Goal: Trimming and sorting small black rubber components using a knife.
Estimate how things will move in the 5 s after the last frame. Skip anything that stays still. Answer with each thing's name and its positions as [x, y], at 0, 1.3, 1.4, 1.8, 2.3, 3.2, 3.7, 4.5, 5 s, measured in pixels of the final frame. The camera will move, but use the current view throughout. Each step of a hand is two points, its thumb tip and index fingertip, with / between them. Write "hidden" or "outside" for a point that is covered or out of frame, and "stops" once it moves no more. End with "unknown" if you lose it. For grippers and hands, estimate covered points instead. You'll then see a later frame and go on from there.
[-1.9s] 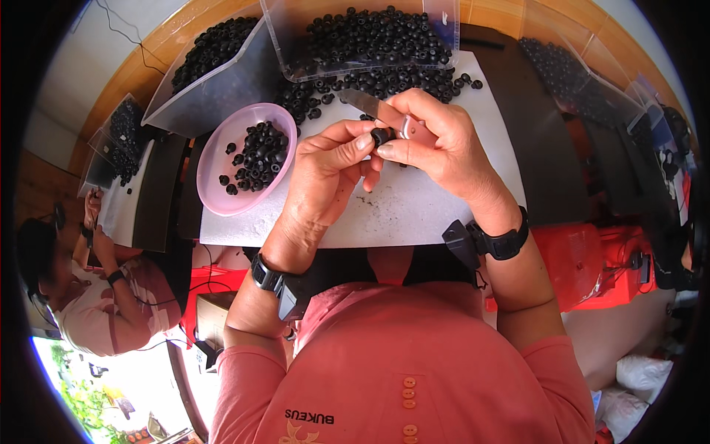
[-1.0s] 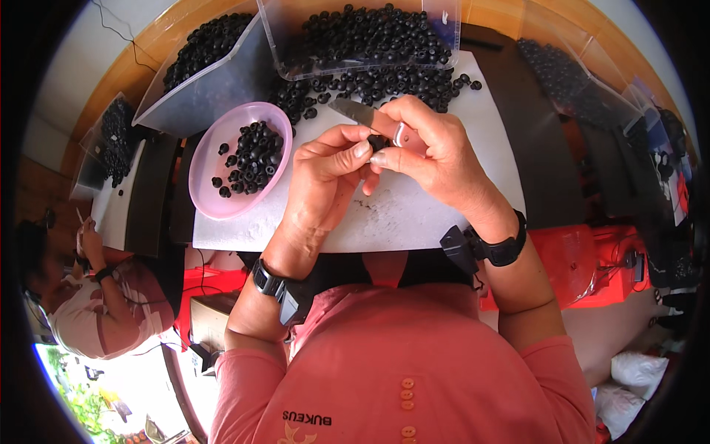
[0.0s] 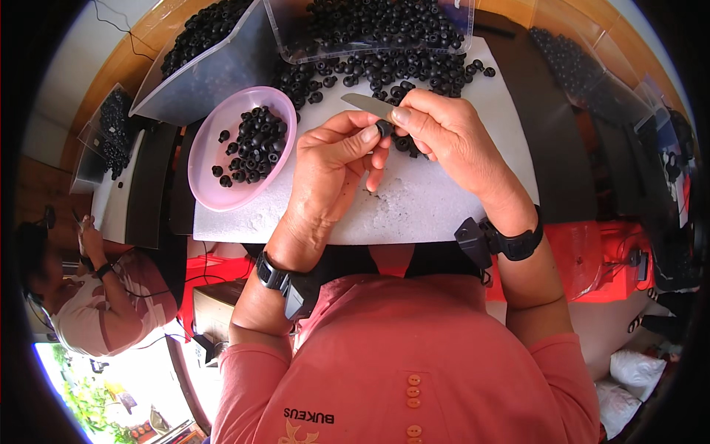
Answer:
small knife with white handle: [386, 111] [391, 96] [391, 98] [392, 99] [385, 113] [379, 120] [391, 94] [376, 105] [380, 113]
small black rubber ring: [384, 129] [382, 124] [385, 126] [379, 126] [382, 131] [381, 135] [379, 125] [367, 116] [367, 117]
left hand: [371, 124]/[384, 122] [372, 122]/[384, 113] [376, 125]/[386, 115] [366, 123]/[383, 118] [369, 123]/[380, 123] [369, 128]/[381, 125] [367, 121]/[382, 116] [353, 115]/[374, 110] [351, 115]/[373, 108]
right hand: [397, 112]/[406, 130] [395, 112]/[408, 124] [393, 116]/[411, 128] [404, 104]/[412, 121] [397, 114]/[404, 128] [391, 123]/[402, 135] [391, 118]/[418, 123] [397, 115]/[385, 97] [393, 117]/[404, 107]

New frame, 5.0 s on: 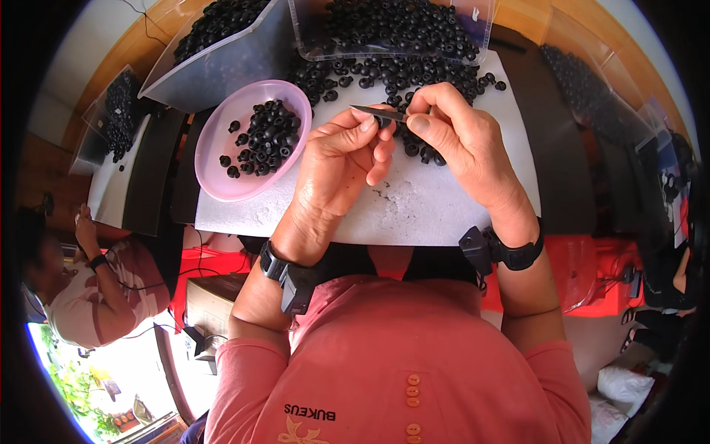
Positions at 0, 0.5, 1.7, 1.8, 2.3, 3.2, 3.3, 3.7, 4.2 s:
small knife with white handle: [397, 117] [387, 126] [445, 67] [425, 81] [454, 74] [475, 64] [473, 64] [462, 69] [452, 70]
left hand: [368, 115]/[389, 111] [373, 127]/[391, 110] [380, 126]/[399, 121] [379, 123]/[399, 118] [363, 129]/[374, 118] [361, 128]/[374, 113] [358, 131]/[372, 115] [365, 139]/[365, 119] [369, 131]/[377, 114]
right hand: [410, 121]/[421, 112] [402, 134]/[414, 118] [442, 89]/[441, 76] [437, 90]/[437, 76] [464, 77]/[449, 88] [482, 70]/[459, 89] [480, 70]/[457, 89] [462, 76]/[448, 94] [454, 80]/[444, 100]

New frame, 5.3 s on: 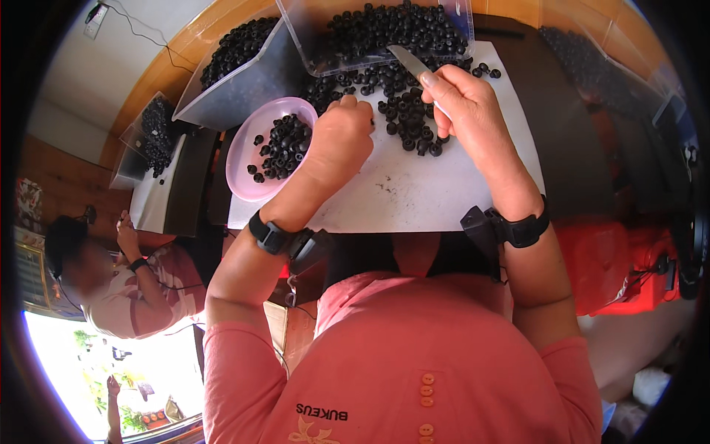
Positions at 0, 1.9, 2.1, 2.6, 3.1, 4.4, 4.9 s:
small knife with white handle: [423, 73] [401, 99] [399, 105] [398, 110] [397, 109] [405, 89] [391, 97]
small black rubber ring: [372, 122] [388, 116] [393, 119] [394, 123] [394, 122] [392, 115] [383, 115]
left hand: [367, 128]/[370, 120] [378, 114]/[393, 110] [382, 117]/[392, 112] [384, 121]/[391, 117] [381, 120]/[391, 118] [384, 115]/[399, 104] [371, 113]/[391, 106]
right hand: [425, 78]/[425, 101] [409, 100]/[421, 123] [404, 106]/[417, 127] [403, 109]/[415, 130] [403, 107]/[414, 129] [397, 105]/[424, 121] [395, 111]/[400, 115]

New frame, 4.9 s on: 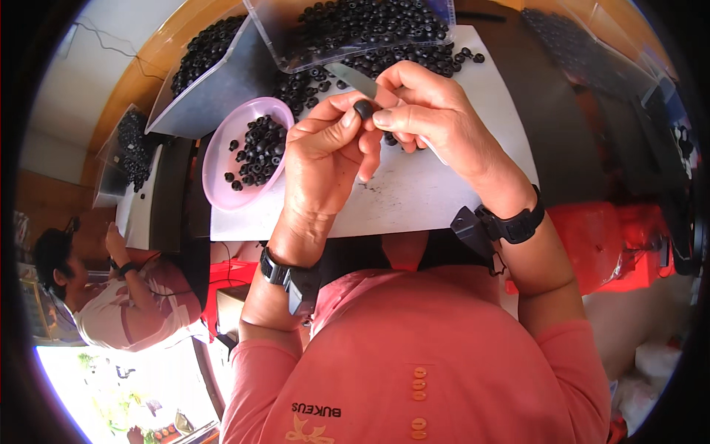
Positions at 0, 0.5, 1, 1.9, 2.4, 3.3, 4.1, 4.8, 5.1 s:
small knife with white handle: [371, 89] [405, 62] [419, 49] [404, 64] [396, 73] [384, 96] stops
small black rubber ring: hidden hidden [361, 99] [358, 141] [361, 139] [376, 108] [374, 115] [370, 110] [375, 114]
left hand: [349, 108]/[372, 99] [258, 139]/[260, 122] [358, 106]/[362, 91] [351, 150]/[348, 132] [357, 146]/[361, 132] [363, 106]/[372, 103] [362, 113]/[370, 110] stops
right hand: [376, 105]/[382, 108] [402, 72]/[401, 85] [420, 57]/[410, 71] [406, 69]/[399, 83] [399, 75]/[396, 95] [389, 96]/[400, 119] stops

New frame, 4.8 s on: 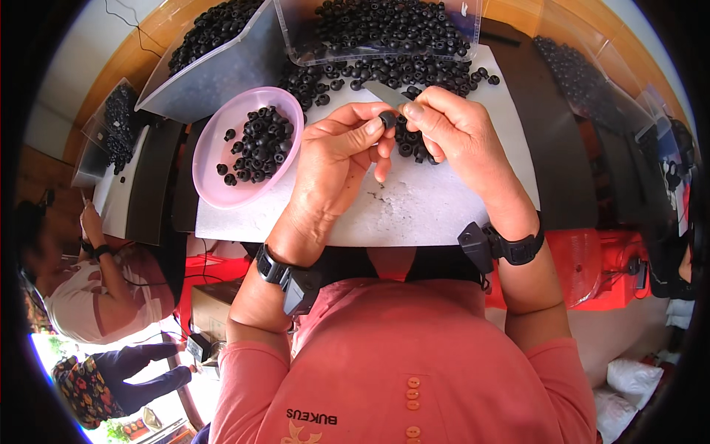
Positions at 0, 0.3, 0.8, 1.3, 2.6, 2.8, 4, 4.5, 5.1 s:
small knife with white handle: [402, 103] [399, 108] [395, 118] [423, 82] [517, 58] [521, 59] [487, 59] [466, 59] [448, 67]
small black rubber ring: [387, 119] [392, 123] [391, 130] [337, 115] hidden hidden hidden hidden hidden
left hand: [376, 116]/[391, 112] [380, 119]/[393, 117] [378, 121]/[393, 116] [326, 114]/[344, 102] [324, 140]/[328, 108] [447, 164]/[460, 121] [366, 141]/[374, 127] [367, 139]/[369, 127] [365, 142]/[357, 134]
right hand: [409, 107]/[417, 130] [407, 110]/[414, 134] [400, 124]/[405, 139] [424, 96]/[425, 118] [520, 59]/[495, 50] [521, 57]/[500, 51] [484, 60]/[466, 68] [464, 65]/[453, 84] [449, 73]/[441, 96]

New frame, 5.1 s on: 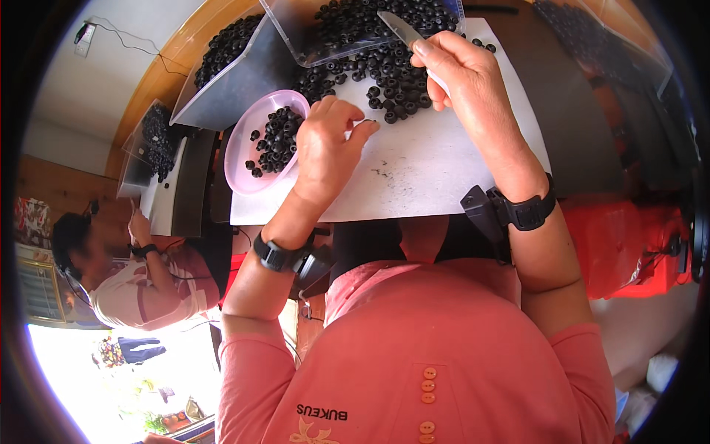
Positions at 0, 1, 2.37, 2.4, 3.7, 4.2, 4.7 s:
small knife with white handle: [415, 42] [399, 83] [394, 82] [394, 83] [387, 87] stops
small black rubber ring: [358, 123] [369, 113] [385, 96] stops
left hand: [368, 126]/[359, 119] [369, 120]/[365, 111] [375, 97]/[384, 91] [375, 97]/[385, 92] [374, 99]/[385, 95] stops
right hand: [416, 47]/[418, 70] [399, 81]/[411, 100] [394, 81]/[406, 103] [394, 81]/[405, 104] [391, 87]/[405, 110] stops

